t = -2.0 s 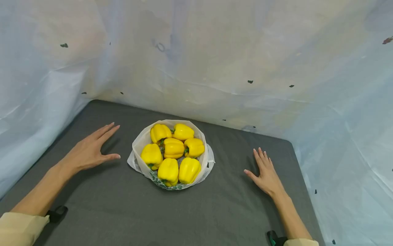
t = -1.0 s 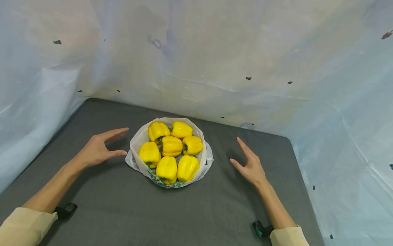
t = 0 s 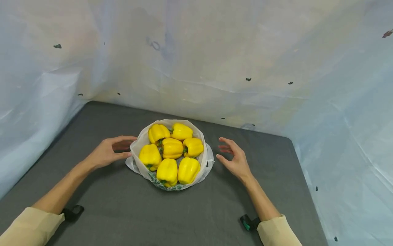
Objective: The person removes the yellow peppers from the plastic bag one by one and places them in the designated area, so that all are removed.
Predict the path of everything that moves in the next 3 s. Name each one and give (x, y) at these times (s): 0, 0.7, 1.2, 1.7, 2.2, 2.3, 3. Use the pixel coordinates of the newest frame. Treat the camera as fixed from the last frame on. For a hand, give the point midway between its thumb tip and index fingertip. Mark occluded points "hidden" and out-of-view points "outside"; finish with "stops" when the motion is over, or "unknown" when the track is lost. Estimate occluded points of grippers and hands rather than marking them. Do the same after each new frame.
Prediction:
left hand: (130, 147) (134, 147) (135, 146) stops
right hand: (216, 148) (202, 145) (195, 143) (191, 145) (186, 146) stops

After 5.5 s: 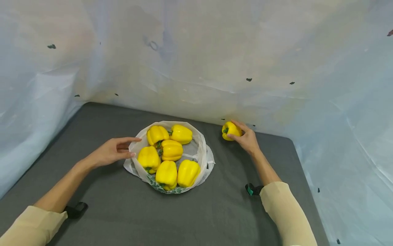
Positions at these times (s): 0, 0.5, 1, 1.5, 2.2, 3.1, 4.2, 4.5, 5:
right hand: (227, 128) (225, 128) (225, 128) (225, 128) (228, 125) (224, 131) (209, 151) (205, 156) (195, 166)

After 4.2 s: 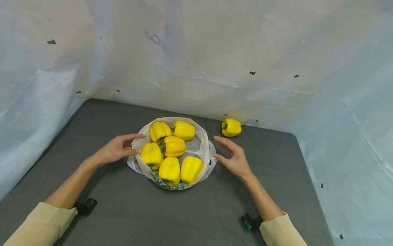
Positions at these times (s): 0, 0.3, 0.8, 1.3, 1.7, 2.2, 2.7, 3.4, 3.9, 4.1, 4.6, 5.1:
yellow bell pepper: (192, 169) (192, 169) (192, 169) (192, 169) (190, 169) (188, 169) (191, 167) (199, 158) (213, 151) (218, 148) (229, 143) (240, 139)
right hand: (212, 148) (208, 153) (198, 163) (191, 166) (186, 168) (182, 169) (184, 166) (194, 157) (208, 150) (214, 147) (226, 142) (239, 137)

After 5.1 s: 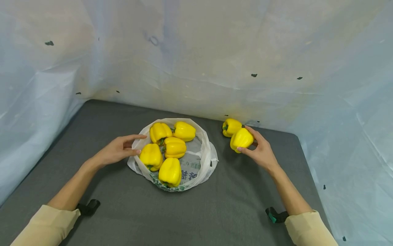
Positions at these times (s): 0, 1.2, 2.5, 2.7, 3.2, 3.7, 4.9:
yellow bell pepper: (241, 140) (255, 131) (250, 130) stops
right hand: (240, 138) (254, 128) (249, 128) (249, 128) (252, 125) (249, 123) (210, 129)

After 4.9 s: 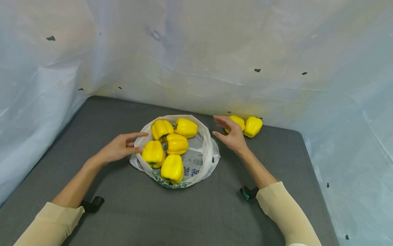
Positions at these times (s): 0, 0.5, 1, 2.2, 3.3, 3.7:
yellow bell pepper: (186, 128) (186, 128) (186, 128) (185, 127) (198, 123) (205, 122)
right hand: (212, 126) (199, 126) (190, 126) (181, 123) (194, 119) (202, 117)

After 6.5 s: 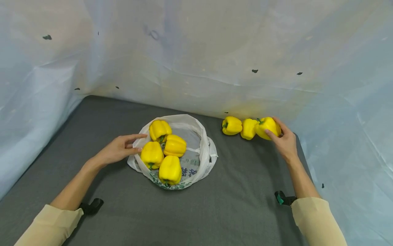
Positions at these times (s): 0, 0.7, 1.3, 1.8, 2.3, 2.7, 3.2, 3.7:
right hand: (268, 123) (272, 123) (270, 124) (269, 124) (268, 126) (266, 125) (267, 125) (257, 125)

